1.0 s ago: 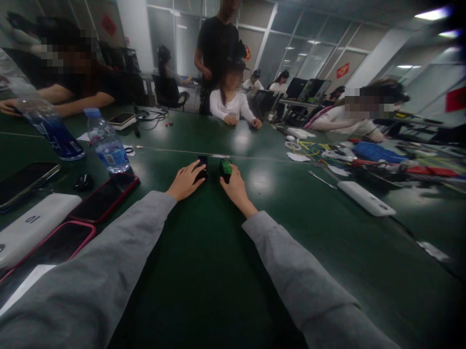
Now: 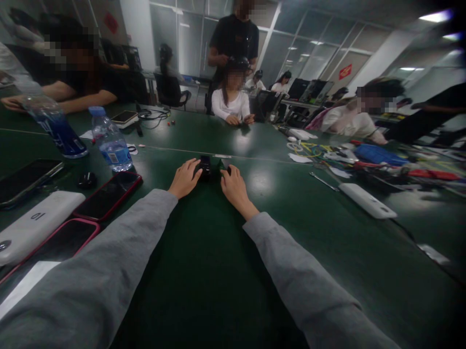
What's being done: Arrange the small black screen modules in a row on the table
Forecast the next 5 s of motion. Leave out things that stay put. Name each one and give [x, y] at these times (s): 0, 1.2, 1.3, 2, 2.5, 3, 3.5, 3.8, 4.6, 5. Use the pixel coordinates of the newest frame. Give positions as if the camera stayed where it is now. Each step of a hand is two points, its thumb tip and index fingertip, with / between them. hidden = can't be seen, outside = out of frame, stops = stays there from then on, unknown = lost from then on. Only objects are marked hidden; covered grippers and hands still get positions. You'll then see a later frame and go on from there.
black plastic module case: [224, 169] [225, 169] [225, 169] [234, 168] [237, 168] [259, 174] [269, 162] [249, 173] stops
left hand: [201, 169]/[201, 161] [202, 171]/[202, 164] [202, 171]/[202, 164] [206, 179]/[207, 164] [206, 179]/[207, 164] [206, 179]/[206, 164] [206, 179]/[206, 164] [206, 179]/[206, 164] [206, 176]/[206, 164] [193, 168]/[198, 160]
right hand: [224, 178]/[221, 170] [220, 179]/[223, 165] [220, 179]/[222, 166] [228, 176]/[230, 164] [234, 178]/[235, 165] [257, 183]/[260, 170] [262, 174]/[269, 161] [247, 180]/[250, 169] [270, 174]/[275, 165] [202, 176]/[211, 161]

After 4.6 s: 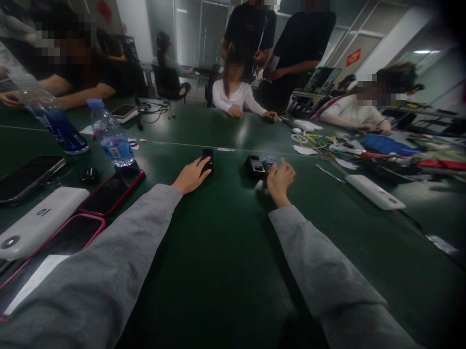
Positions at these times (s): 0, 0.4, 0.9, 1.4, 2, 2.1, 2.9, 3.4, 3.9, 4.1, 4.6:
black plastic module case: [255, 167] [255, 167] [255, 167] [255, 167] [249, 163] [247, 163] [244, 164] stops
black plastic module case: [208, 161] [207, 162] [218, 149] [222, 163] stops
green circuit board with screen: [271, 167] [271, 167] [271, 167] [271, 167] [271, 167] [271, 167] [270, 168] [262, 164] stops
left hand: [209, 169]/[209, 157] [196, 162]/[200, 154] [192, 163]/[196, 152] [202, 164]/[202, 155] [207, 170]/[203, 155] [206, 169]/[203, 155] [190, 164]/[189, 156] stops
right hand: [274, 166]/[279, 158] [205, 170]/[214, 154] [213, 162]/[222, 141] [219, 172]/[224, 157] [247, 172]/[248, 161] [247, 172]/[246, 161] [268, 170]/[277, 161] [257, 171]/[264, 159] stops

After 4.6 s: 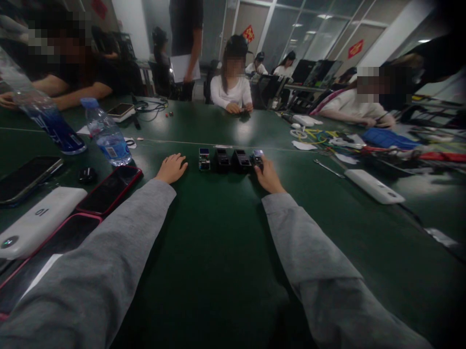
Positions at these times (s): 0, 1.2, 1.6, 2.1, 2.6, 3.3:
right hand: [256, 167]/[261, 154] [255, 168]/[261, 155] [256, 168]/[261, 155] [268, 160]/[280, 147] [230, 175]/[229, 163] [258, 162]/[266, 155]

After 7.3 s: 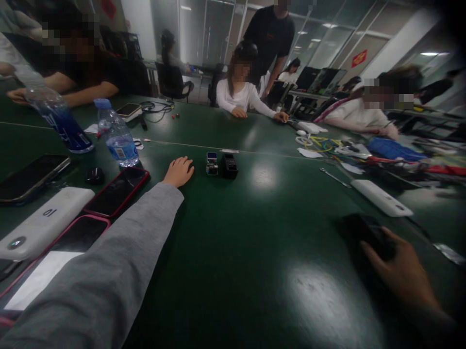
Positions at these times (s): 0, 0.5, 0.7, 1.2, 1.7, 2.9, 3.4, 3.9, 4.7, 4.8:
black plastic module case: [368, 236] [206, 222] [209, 203] [218, 197] stops
black plastic module case: [229, 165] [229, 165] [229, 165] [229, 165] [228, 164] [276, 166] hidden hidden hidden hidden
right hand: [347, 233]/[362, 212] [214, 232]/[203, 208] [214, 215]/[207, 194] [230, 170]/[234, 157] [230, 166]/[231, 158] [277, 170]/[284, 163] unknown

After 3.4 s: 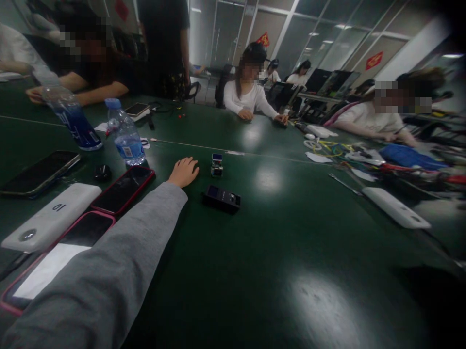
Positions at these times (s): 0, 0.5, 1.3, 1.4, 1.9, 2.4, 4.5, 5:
green circuit board with screen: [216, 165] [216, 165] [224, 168] [225, 168] [228, 166] [231, 170] hidden hidden

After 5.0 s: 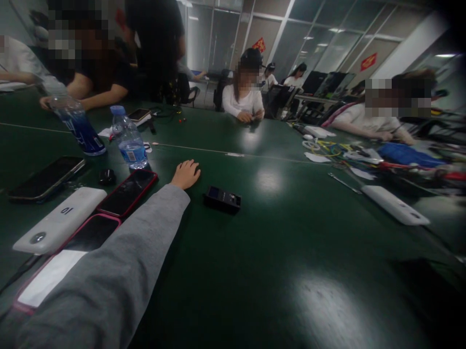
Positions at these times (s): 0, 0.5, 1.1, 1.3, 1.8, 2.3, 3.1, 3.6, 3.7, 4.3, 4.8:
black plastic module case: [223, 200] [223, 200] [223, 200] [223, 200] [223, 200] [223, 200] [223, 200] [223, 200] [223, 200] [251, 216] [248, 170]
black plastic module case: hidden [352, 235] [235, 172] [232, 171] [228, 172] [226, 175] [232, 171] stops
green circuit board with screen: hidden [354, 230] [235, 169] [231, 168] [228, 168] [225, 172] hidden hidden hidden hidden hidden

